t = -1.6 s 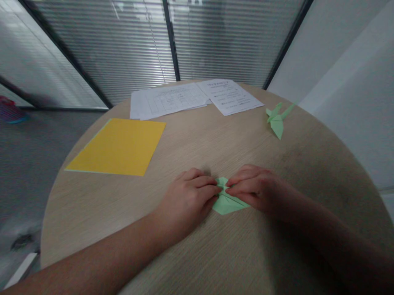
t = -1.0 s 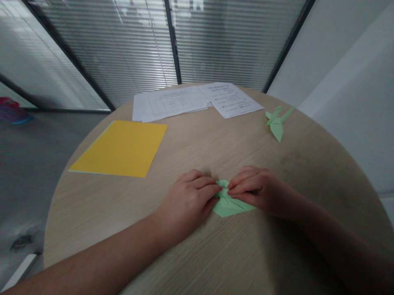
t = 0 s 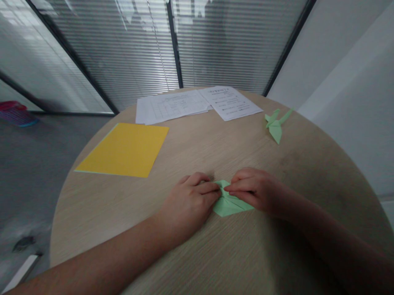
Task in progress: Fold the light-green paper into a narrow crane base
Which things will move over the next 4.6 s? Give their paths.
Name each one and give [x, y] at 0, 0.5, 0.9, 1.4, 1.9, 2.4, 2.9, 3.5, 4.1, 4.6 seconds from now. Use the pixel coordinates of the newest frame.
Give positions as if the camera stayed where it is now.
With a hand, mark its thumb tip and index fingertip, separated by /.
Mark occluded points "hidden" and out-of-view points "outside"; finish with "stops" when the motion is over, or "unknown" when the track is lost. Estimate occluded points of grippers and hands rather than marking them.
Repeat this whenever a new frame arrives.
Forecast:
light-green folded paper: [225, 199] [223, 199] [225, 199] [226, 199] [228, 200] [225, 208] [222, 204] [223, 202] stops
left hand: [218, 199]/[222, 196] [212, 197]/[208, 190] [219, 202]/[221, 196] [219, 204]/[223, 198] [220, 205]/[224, 199] [216, 208]/[219, 206] [214, 210]/[225, 209] [207, 204]/[223, 198] [212, 198]/[219, 197] [214, 203]/[221, 201]
right hand: [229, 191]/[225, 195] [230, 193]/[229, 198] [227, 192]/[229, 198] [240, 192]/[245, 202] [247, 191]/[252, 202] [231, 205]/[240, 213] [237, 204]/[229, 205] [236, 206]/[226, 206] [232, 208]/[226, 208] [230, 204]/[231, 207]

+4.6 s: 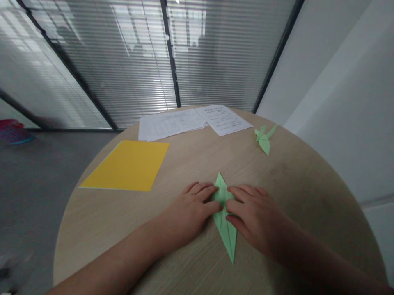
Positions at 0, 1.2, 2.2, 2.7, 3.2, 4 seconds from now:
light-green folded paper: [224, 212] [225, 213] [223, 207] [223, 196] [218, 193] [219, 199]
left hand: [214, 213]/[220, 212] [212, 213]/[223, 212] [211, 213]/[222, 209] [209, 202]/[214, 206] [225, 207]/[217, 191] [217, 197]/[220, 191]
right hand: [229, 214]/[230, 217] [235, 195]/[231, 197] [229, 201]/[226, 192] [228, 192]/[233, 191] [226, 204]/[221, 194] [221, 205]/[218, 199]

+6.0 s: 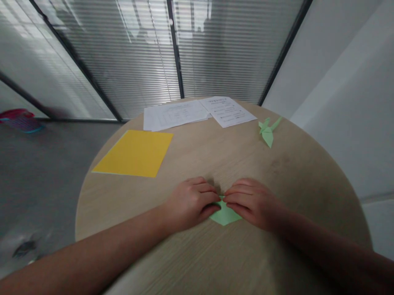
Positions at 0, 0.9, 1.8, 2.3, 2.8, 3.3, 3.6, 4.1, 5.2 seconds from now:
light-green folded paper: [224, 211] [222, 193] [225, 174] [228, 177] [223, 182] [212, 198] [216, 197] [216, 201] [218, 201]
left hand: [221, 207]/[221, 204] [206, 186]/[194, 200] [223, 169]/[222, 181] [224, 182]/[217, 185] [210, 161]/[216, 172] [208, 190]/[214, 193] [207, 188]/[214, 189] [208, 195]/[210, 196] [213, 199]/[215, 196]
right hand: [228, 204]/[223, 204] [236, 200]/[232, 205] [239, 169]/[235, 158] [226, 180]/[223, 176] [237, 183]/[231, 188] [215, 212]/[213, 201] [220, 191]/[219, 186] [219, 191]/[217, 194] [224, 192]/[219, 195]

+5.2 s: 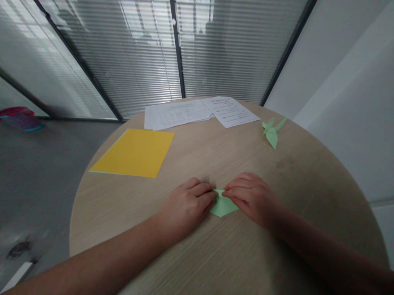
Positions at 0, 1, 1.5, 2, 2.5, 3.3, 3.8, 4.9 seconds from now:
left hand: [216, 201]/[218, 199] [214, 205]/[217, 200] [216, 206]/[220, 199] [211, 204]/[207, 199] [213, 202]/[218, 190] [220, 226]/[220, 204] [217, 201]/[222, 203] [218, 207]/[220, 212]
right hand: [228, 194]/[222, 198] [227, 195]/[223, 197] [226, 194]/[226, 201] [235, 197]/[237, 204] [235, 196]/[240, 200] [227, 214]/[224, 212] [230, 202]/[232, 211] [229, 204]/[233, 215]

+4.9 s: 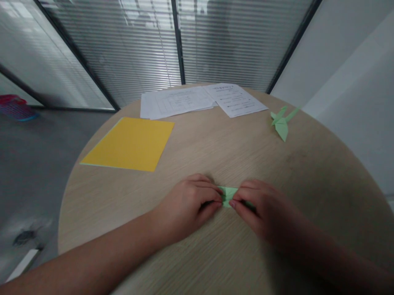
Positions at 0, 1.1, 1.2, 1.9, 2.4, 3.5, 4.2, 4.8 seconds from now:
light-green folded paper: [227, 197] [227, 195] [227, 195] [227, 194] [227, 197] [221, 196] [223, 189] [231, 159]
left hand: [223, 205]/[224, 210] [224, 209]/[231, 209] [224, 211]/[232, 210] [222, 213]/[228, 212] [221, 216]/[220, 213] [217, 200]/[203, 204] unknown
right hand: [234, 201]/[238, 212] [231, 197]/[240, 206] [232, 196]/[240, 206] [232, 200]/[240, 206] [243, 204]/[239, 197] [227, 198]/[228, 198] [216, 183]/[218, 177] [235, 162]/[237, 165]

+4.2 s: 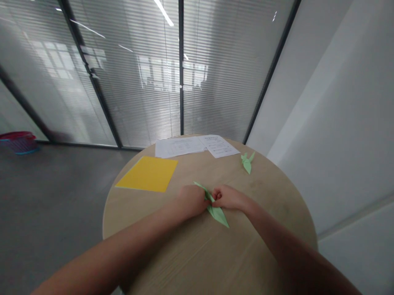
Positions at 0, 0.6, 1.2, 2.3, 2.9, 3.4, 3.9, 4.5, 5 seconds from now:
light-green folded paper: [212, 206] [215, 182] [212, 184] [212, 185] [211, 192] [214, 194] [213, 184] [215, 182] [212, 182]
right hand: [207, 201]/[209, 198] [216, 181]/[219, 186] [213, 186]/[216, 190] [215, 185]/[219, 183] [213, 185]/[214, 190] [217, 181]/[218, 188] [215, 182]/[213, 187] [216, 181]/[216, 189] [215, 185]/[215, 181]

